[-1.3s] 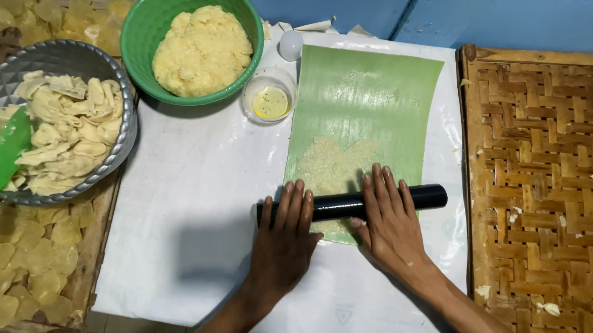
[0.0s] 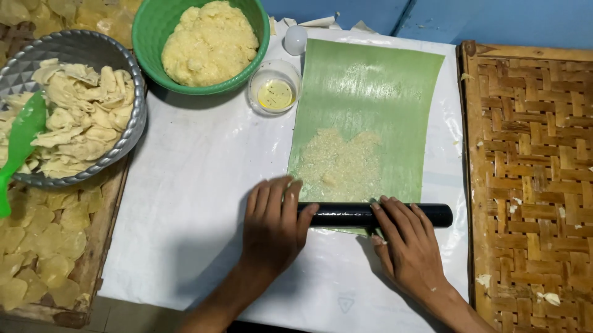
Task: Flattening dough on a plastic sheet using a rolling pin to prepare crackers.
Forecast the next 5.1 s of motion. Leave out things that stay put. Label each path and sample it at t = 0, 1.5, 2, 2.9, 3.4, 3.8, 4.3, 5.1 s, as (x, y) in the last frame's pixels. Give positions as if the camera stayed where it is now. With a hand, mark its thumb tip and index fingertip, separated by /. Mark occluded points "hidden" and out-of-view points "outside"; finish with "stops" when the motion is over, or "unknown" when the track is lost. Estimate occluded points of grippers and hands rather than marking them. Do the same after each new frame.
black rolling pin: (354, 215) (349, 179) (350, 173) (350, 181) (350, 224) (350, 216) (335, 206) (275, 177)
thin flattened dough: (339, 172) (339, 172) (339, 172) (339, 172) (339, 172) (339, 172) (339, 172) (344, 185)
left hand: (315, 201)/(299, 184) (324, 187)/(303, 147) (327, 170)/(306, 134) (322, 187)/(307, 147) (321, 260)/(312, 238) (324, 232)/(313, 206) (306, 230)/(283, 204) (272, 239)/(256, 221)
right hand: (376, 235)/(375, 205) (355, 180)/(351, 152) (353, 154)/(362, 121) (354, 179)/(363, 137) (363, 270)/(369, 236) (387, 235)/(391, 209) (382, 240)/(378, 230) (411, 246)/(396, 233)

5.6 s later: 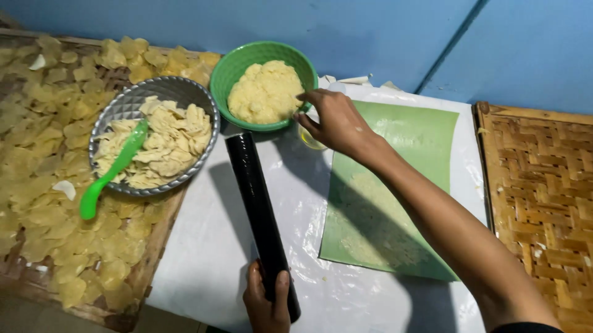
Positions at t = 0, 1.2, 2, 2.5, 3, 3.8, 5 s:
black rolling pin: (262, 228) (268, 229) (257, 225) (259, 226) (310, 220) (355, 209) (361, 208)
small lump of yellow dough: hidden hidden (282, 99) (345, 128) (335, 214) (351, 225) (351, 225)
left hand: (281, 273)/(269, 259) (287, 272)/(268, 261) (278, 268)/(267, 256) (279, 270)/(270, 258) (319, 260)/(308, 253) (314, 224)/(338, 199) (340, 199)/(328, 173)
right hand: (296, 115)/(298, 98) (285, 110)/(279, 99) (293, 105)/(280, 104) (334, 139)/(340, 130) (348, 239)/(332, 217) (368, 250)/(358, 235) (370, 183)/(380, 155)

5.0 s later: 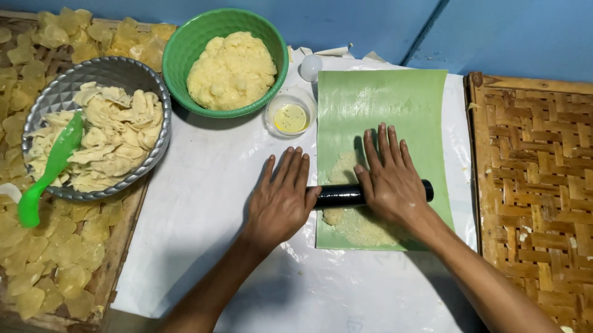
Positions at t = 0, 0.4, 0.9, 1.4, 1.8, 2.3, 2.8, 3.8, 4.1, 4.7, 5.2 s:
black rolling pin: (345, 195) (343, 197) (347, 191) (347, 202) (349, 219) (349, 216) (350, 207) (351, 212) (352, 202) (354, 228) (353, 235)
left hand: (321, 187)/(307, 157) (306, 200)/(321, 180) (328, 200)/(319, 166) (313, 201)/(325, 184) (311, 223)/(325, 203) (333, 209)/(316, 172) (332, 201)/(320, 170) (334, 223)/(319, 184) (332, 204)/(317, 166) (311, 229)/(324, 210) (304, 238)/(324, 218)
right hand: (355, 167)/(365, 133) (361, 192)/(372, 153) (361, 169)/(368, 140) (362, 189)/(377, 152) (363, 210)/(380, 172) (362, 190)/(377, 152) (362, 187)/(373, 159) (361, 206)/(374, 168) (363, 189)/(373, 154) (369, 219)/(379, 178) (364, 233)/(375, 193)

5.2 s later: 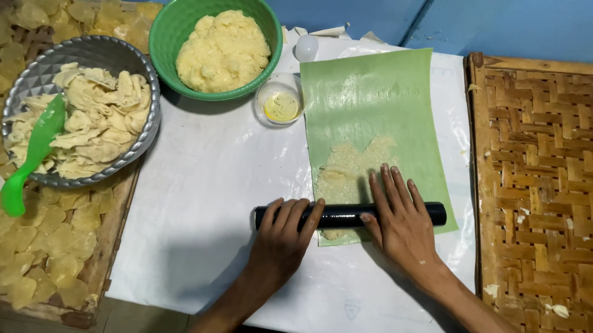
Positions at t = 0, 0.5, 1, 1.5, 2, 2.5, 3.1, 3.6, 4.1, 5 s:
black rolling pin: (350, 216) (352, 233) (350, 206) (352, 228) (348, 208) (347, 190) (352, 221) (358, 235) (352, 203) (358, 229)
left hand: (300, 220)/(320, 199) (298, 247)/(324, 223) (329, 193)/(310, 159) (331, 262)/(320, 220) (333, 222)/(317, 180) (328, 186)/(311, 146) (325, 251)/(321, 216) (300, 254)/(319, 228) (325, 185)/(302, 152) (328, 236)/(310, 197)
right hand: (361, 214)/(372, 174) (364, 233)/(373, 193) (353, 169)/(366, 138) (359, 241)/(372, 200) (353, 205)/(363, 164) (353, 170)/(365, 131) (362, 238)/(368, 198) (370, 247)/(370, 216) (354, 181)/(362, 147) (373, 225)/(380, 185)

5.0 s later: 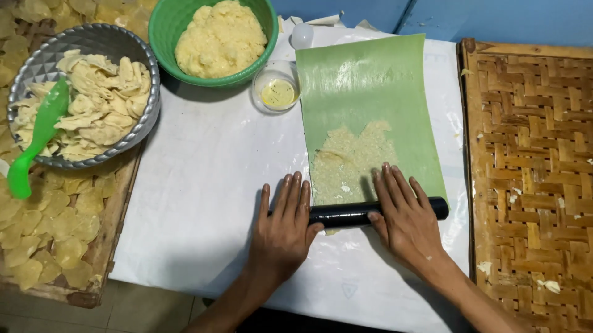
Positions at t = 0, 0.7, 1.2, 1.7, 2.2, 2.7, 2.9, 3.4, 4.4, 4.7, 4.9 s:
black rolling pin: (354, 215) (352, 258) (361, 267) (335, 189) (310, 173) (314, 171) (316, 168) (302, 158) (297, 163) (304, 163) (330, 182)
green plastic sheet: (367, 131) (367, 131) (367, 131) (367, 131) (367, 131) (368, 136) (369, 136) (362, 153) stops
thin flattened dough: (352, 173) (352, 173) (352, 173) (352, 173) (352, 173) (367, 183) (368, 183) (317, 175) stops
left hand: (325, 221)/(307, 183) (305, 271)/(310, 252) (310, 267)/(319, 262) (290, 235)/(278, 210) (278, 235)/(263, 207) (280, 234)/(267, 206) (281, 231)/(267, 203) (268, 224)/(254, 197) (264, 227)/(250, 200) (270, 225)/(256, 201) (290, 223)/(281, 196)
right hand: (369, 211)/(375, 172) (368, 262)/(361, 237) (338, 252)/(327, 244) (325, 272)/(325, 248) (415, 193)/(420, 184) (449, 188)/(451, 173) (442, 202)/(449, 188) (389, 248)/(390, 244) (344, 211)/(343, 206) (333, 220)/(331, 204) (346, 233)/(331, 207)

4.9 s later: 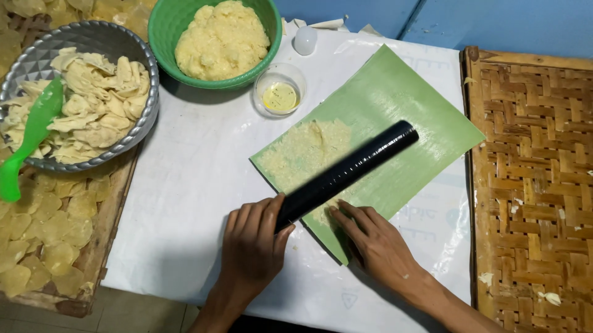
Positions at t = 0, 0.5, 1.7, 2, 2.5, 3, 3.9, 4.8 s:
black rolling pin: (332, 182) (334, 192) (345, 220) (354, 240) (328, 177) (288, 169) (344, 208) (343, 194)
green plastic sheet: (366, 152) (366, 152) (366, 152) (366, 152) (363, 153) (369, 139) (366, 176) (362, 177)
thin flattened dough: (313, 165) (313, 165) (313, 165) (313, 165) (316, 173) (340, 178) (347, 230) (347, 230)
left hand: (291, 224)/(282, 196) (299, 220)/(293, 186) (307, 224)/(280, 190) (347, 281)/(321, 244) (302, 236)/(292, 209) (275, 235)/(252, 200) (285, 216)/(319, 190) (334, 187)/(322, 163)
right hand: (347, 233)/(332, 207) (345, 175)/(341, 144) (333, 187)/(331, 149) (365, 231)/(365, 192) (423, 173)/(464, 146) (437, 99)/(467, 61) (362, 217)/(362, 180) (289, 92)/(294, 83)

